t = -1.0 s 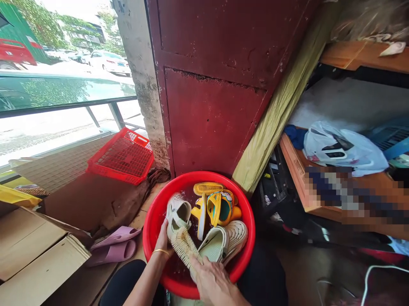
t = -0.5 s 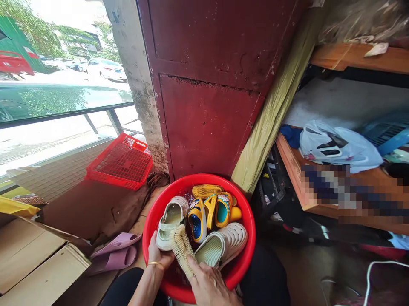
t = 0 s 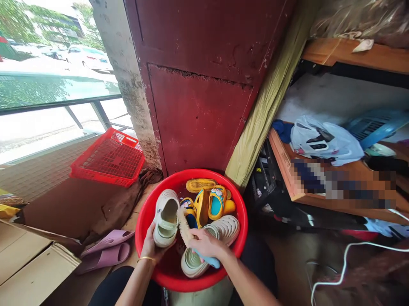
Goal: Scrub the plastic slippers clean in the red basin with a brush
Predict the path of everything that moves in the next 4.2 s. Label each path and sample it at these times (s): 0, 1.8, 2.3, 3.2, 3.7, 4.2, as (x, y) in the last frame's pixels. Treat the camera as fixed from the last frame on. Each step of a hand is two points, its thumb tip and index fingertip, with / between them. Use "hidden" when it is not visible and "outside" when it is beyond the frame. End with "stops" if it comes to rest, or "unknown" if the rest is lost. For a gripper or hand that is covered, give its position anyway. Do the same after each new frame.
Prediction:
scrub brush with blue handle: (194, 241) hidden (219, 229) (224, 226) (226, 226) (228, 227)
pale green-white clog: (212, 243) (180, 201) (183, 201) (187, 201) (183, 190) (187, 198)
left hand: (160, 224)/(165, 221) (173, 196)/(182, 197) unknown

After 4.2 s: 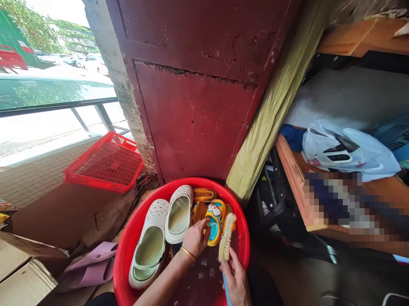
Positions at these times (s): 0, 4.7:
scrub brush with blue handle: (226, 252) (237, 249)
small yellow slipper with turquoise insole: (215, 222) (203, 223)
right hand: (225, 260)/(225, 249) (233, 247)/(228, 238)

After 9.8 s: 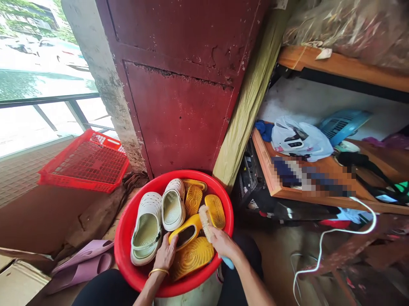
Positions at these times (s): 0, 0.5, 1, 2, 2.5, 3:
scrub brush with blue handle: (212, 234) (207, 238) (205, 233) (205, 232) (199, 205) (203, 205)
pale green-white clog: (173, 204) (173, 204) (175, 200) (179, 212) (181, 217) (183, 226)
right hand: (211, 239)/(204, 230) (205, 244)/(198, 235) (206, 238)/(202, 228) (202, 232)/(199, 228) (201, 212)/(197, 203) (208, 217)/(202, 208)

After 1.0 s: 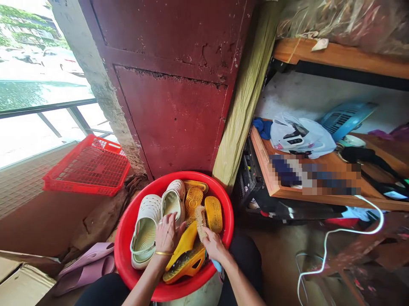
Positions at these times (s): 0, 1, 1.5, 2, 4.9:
scrub brush with blue handle: (205, 235) (205, 234) (199, 206) (203, 206) (185, 250)
pale green-white clog: (173, 203) (176, 214) (177, 219) (178, 229) (175, 223)
right hand: (206, 240)/(202, 229) (202, 234)/(199, 230) (201, 214)/(197, 204) (208, 218)/(201, 209) (181, 255)/(181, 256)

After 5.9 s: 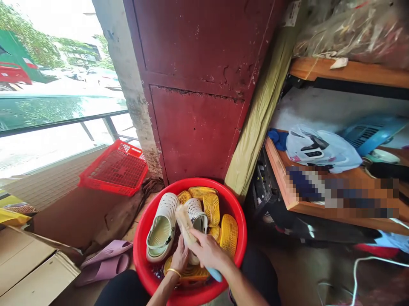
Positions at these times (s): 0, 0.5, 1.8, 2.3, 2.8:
scrub brush with blue handle: (189, 237) (183, 229) (203, 202) (218, 212) (227, 219)
pale green-white clog: (162, 226) (162, 221) (184, 223) (194, 238) (196, 237)
pale green-white clog: (196, 222) (192, 234) stops
left hand: (195, 239)/(193, 236) (170, 240)/(168, 234) (189, 239)/(190, 242) (204, 252)/(212, 240) (203, 249)/(210, 242)

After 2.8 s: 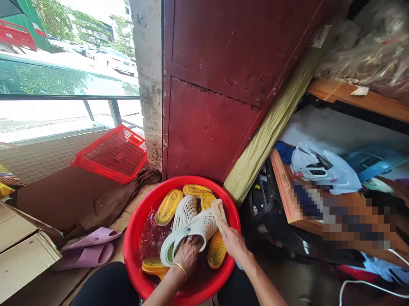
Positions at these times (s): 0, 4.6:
scrub brush with blue handle: (223, 223) (199, 212)
pale green-white clog: (190, 237) (172, 199)
left hand: (195, 251)/(202, 243) (168, 194)/(174, 192)
right hand: (222, 234)/(218, 222) (200, 221)/(199, 207)

